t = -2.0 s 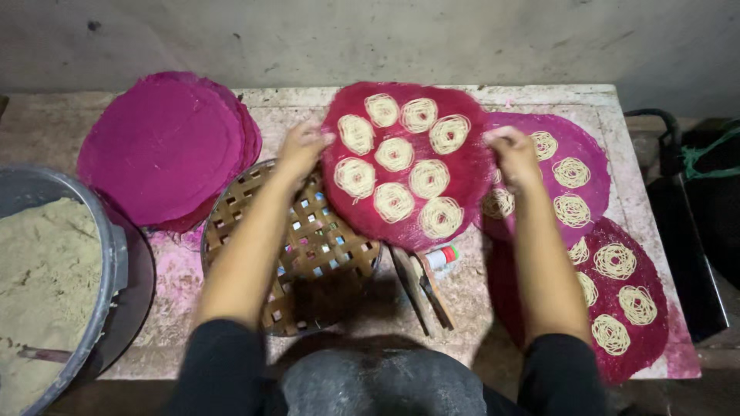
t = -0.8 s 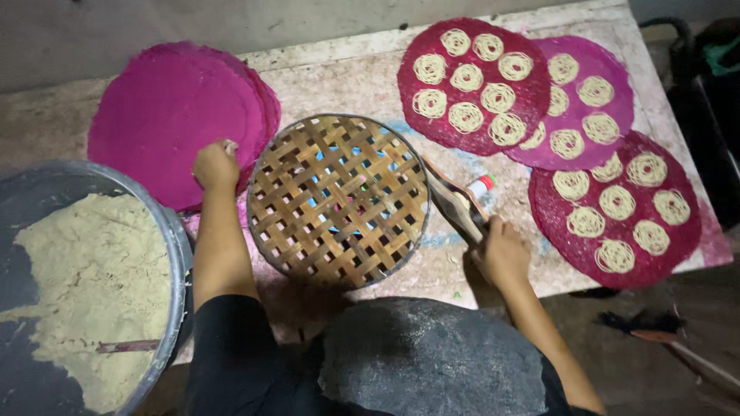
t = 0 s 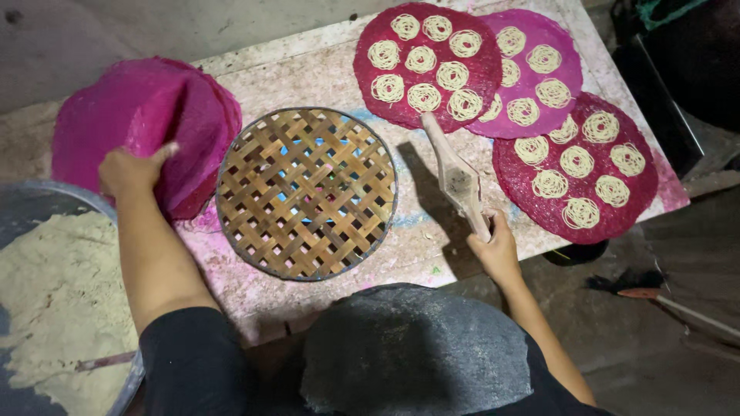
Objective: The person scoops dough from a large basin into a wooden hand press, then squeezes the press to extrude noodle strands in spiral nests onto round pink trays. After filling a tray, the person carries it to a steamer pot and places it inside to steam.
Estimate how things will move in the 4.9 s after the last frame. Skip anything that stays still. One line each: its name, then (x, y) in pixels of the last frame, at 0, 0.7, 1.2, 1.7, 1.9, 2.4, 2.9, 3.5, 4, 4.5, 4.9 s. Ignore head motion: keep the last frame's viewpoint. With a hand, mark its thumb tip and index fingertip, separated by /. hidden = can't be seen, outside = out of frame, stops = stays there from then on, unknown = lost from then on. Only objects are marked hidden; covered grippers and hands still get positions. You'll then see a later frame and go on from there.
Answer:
wooden hand press: (459, 181) (468, 168) (475, 151) (473, 152) (462, 155) (355, 137) (396, 163) (405, 165) (306, 222) (275, 230) (274, 226)
round pink mesh sheet: (136, 129) (101, 116) (138, 137) (327, 176) (327, 178) (327, 178) (327, 178) (323, 174) (335, 172) stops
round pink mesh sheet: hidden hidden hidden (223, 214) (227, 213) (155, 164) (85, 140) (17, 187) stops
left hand: (165, 144)/(131, 152) (50, 85)/(24, 81) (227, 82)/(223, 49) (334, 261)/(322, 232) (260, 281)/(260, 244) (75, 145)/(71, 121) (157, 100)/(104, 55) (256, 193)/(246, 194) (207, 205)/(238, 172) (189, 219)/(226, 219) (196, 210)/(230, 214)
right hand: (472, 235)/(483, 213) (481, 220)/(488, 203) (481, 199)/(487, 186) (484, 203)/(489, 180) (471, 203)/(474, 180) (378, 184)/(377, 156) (413, 209)/(416, 179) (427, 215)/(429, 180) (396, 223)/(371, 217) (347, 206)/(370, 207) (339, 207)/(362, 200)

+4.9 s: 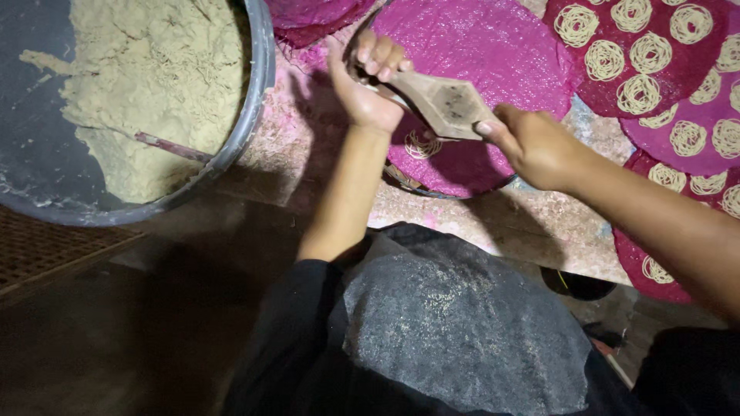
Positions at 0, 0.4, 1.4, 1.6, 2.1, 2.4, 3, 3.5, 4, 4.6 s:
wooden hand press: (446, 107) (453, 105) (440, 94) (292, 217) (170, 206) (74, 157) outside outside (104, 102) outside
reddish wooden dough stick: (173, 147) (173, 147) (173, 147) (173, 147) (173, 147) (167, 128) (151, 83) (209, 142) (71, 100) (119, 118)
left hand: (330, 38)/(362, 66) (335, 41)/(367, 66) (372, 149)/(375, 114) (327, 211)/(331, 180) (86, 233)/(105, 203) (77, 212)/(111, 198) (43, 128)/(33, 118) (34, 116)/(20, 105) (144, 130)/(104, 84) (14, 80)/outside
right hand: (480, 127)/(494, 134) (487, 123)/(500, 128) (467, 141)/(474, 126) (374, 220)/(369, 153) (235, 199)/(244, 171) (130, 10)/(62, 14) (179, 94)/(155, 81) (231, 137)/(200, 133) (83, 105)/(60, 90) (164, 121)/(124, 101)

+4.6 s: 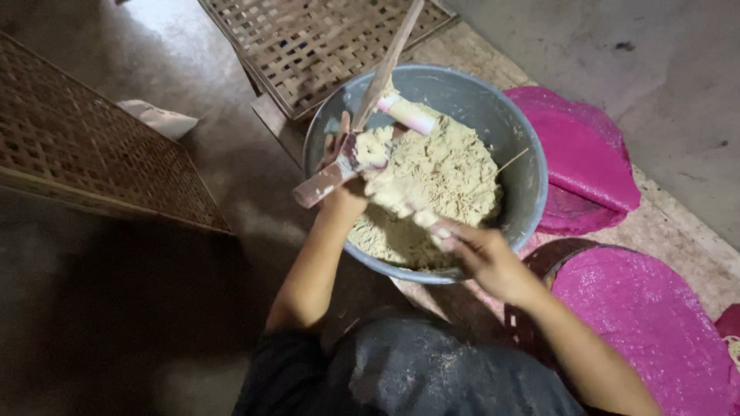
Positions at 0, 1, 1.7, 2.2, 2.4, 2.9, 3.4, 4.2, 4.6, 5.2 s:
wooden hand press: (368, 139) (384, 183) (386, 163) (384, 147) (400, 154) (405, 199) (412, 173) outside outside outside
reddish wooden dough stick: (416, 214) (453, 199) (417, 200) (431, 219) (440, 207) (427, 220) (443, 196) stops
left hand: (391, 165)/(380, 129) (393, 213)/(392, 169) (402, 191)/(400, 167) (400, 175)/(377, 118) (409, 181)/(400, 136) (407, 215)/(419, 166) (413, 190)/(410, 171) outside (611, 412)/(626, 392) (522, 287)/(526, 255)
right hand: (453, 239)/(440, 214) (540, 230)/(508, 205) (475, 255)/(445, 205) (467, 253)/(455, 223) (469, 242)/(458, 209) (461, 231)/(447, 206) (532, 191)/(559, 120) outside outside outside

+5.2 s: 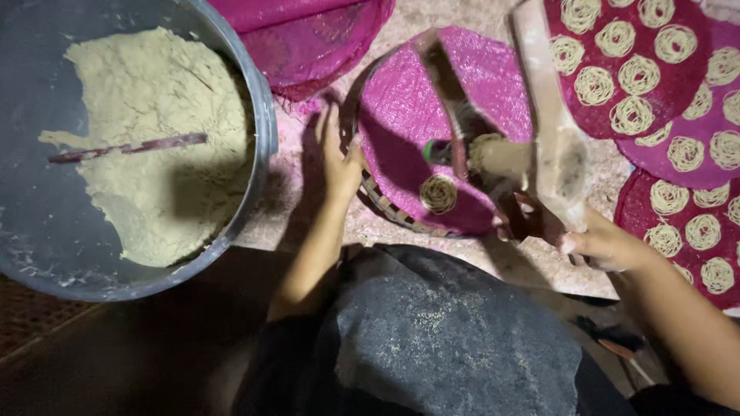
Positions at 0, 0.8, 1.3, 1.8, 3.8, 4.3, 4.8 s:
wooden hand press: (520, 162) (477, 146) (457, 137) (461, 133) (442, 95) (442, 76) (465, 80)
left hand: (358, 135)/(332, 104) (355, 88)/(378, 50) (336, 63)/(360, 53) (330, 55)/(372, 60) (310, 24)/(337, 26) (373, 78)/(396, 90) (330, 55)/(356, 25)
right hand: (565, 248)/(516, 191) (551, 182)/(527, 191) (514, 178)/(512, 185) (514, 168)/(502, 174) (487, 117)/(489, 143) (487, 101)/(480, 115) (520, 105)/(490, 140)

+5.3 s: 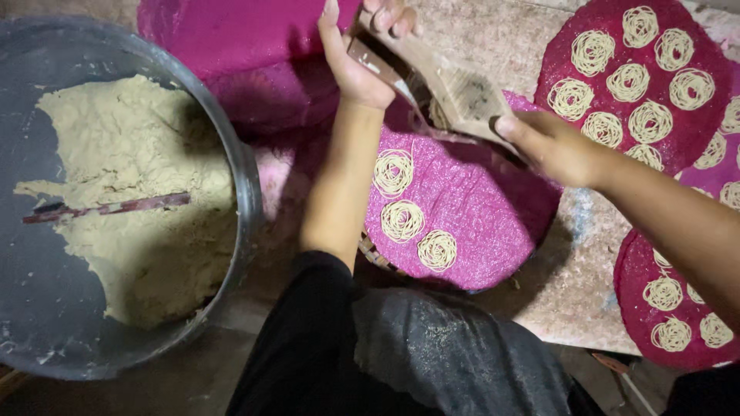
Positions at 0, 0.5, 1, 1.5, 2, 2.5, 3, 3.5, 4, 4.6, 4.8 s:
wooden hand press: (460, 102) (465, 99) (476, 74) (536, 47) (538, 116) (529, 99) (541, 83) (538, 67) (490, 138) (467, 129) (457, 141)
left hand: (327, 5)/(368, 21) (338, 4)/(370, 22) (401, 39)/(425, 56) (400, 107)/(408, 79) outside outside/(452, 23) outside/(461, 5) (467, 43)/(493, 58) (378, 44)/(428, 52) (346, 65)/(375, 91) (337, 69)/(368, 93)
right hand: (504, 121)/(501, 143) (507, 117)/(508, 149) (513, 103)/(513, 128) (569, 88)/(542, 103) (594, 137)/(549, 170) (560, 119)/(557, 150) (571, 106)/(571, 130) (572, 95)/(573, 124) (537, 153)/(519, 181) (497, 150)/(508, 151) (494, 159)/(497, 164)

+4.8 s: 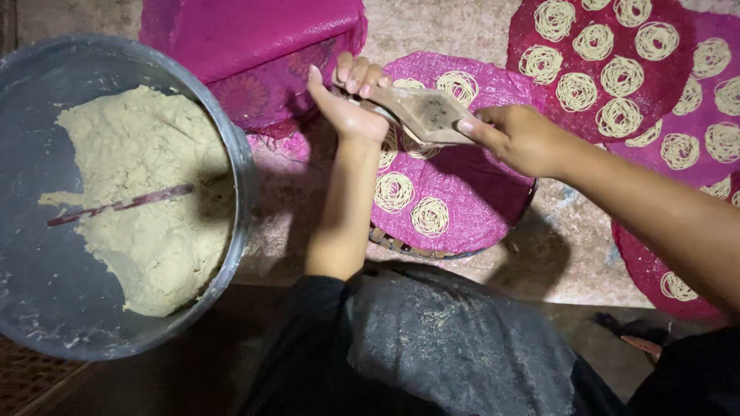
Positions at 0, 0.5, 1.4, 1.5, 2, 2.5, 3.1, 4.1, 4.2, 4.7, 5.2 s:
wooden hand press: (430, 116) (446, 91) (371, 231) (338, 302) (228, 301) (118, 228) (88, 230) (32, 279) (55, 263) (35, 219) (53, 197)
reddish wooden dough stick: (120, 205) (120, 205) (120, 205) (120, 205) (120, 205) (120, 205) (120, 205) (122, 148) (118, 151) (111, 191) (139, 184)
left hand: (312, 64)/(343, 82) (360, 55)/(395, 52) (419, 234)/(409, 206) (428, 288)/(423, 270) (145, 281)/(186, 279) (189, 238)/(201, 225) (128, 224)/(112, 220) (75, 305)/(87, 278) (97, 291)/(110, 273) (102, 234)/(104, 219) (129, 219)/(130, 202)
right hand: (465, 125)/(473, 134) (482, 106)/(500, 123) (452, 256)/(470, 190) (427, 299)/(434, 220) (320, 314)/(333, 280) (137, 200)/(45, 159) (129, 237)/(75, 231) (199, 150)/(194, 150) (198, 166)/(179, 159) (181, 204)/(136, 179) (159, 185)/(136, 176)

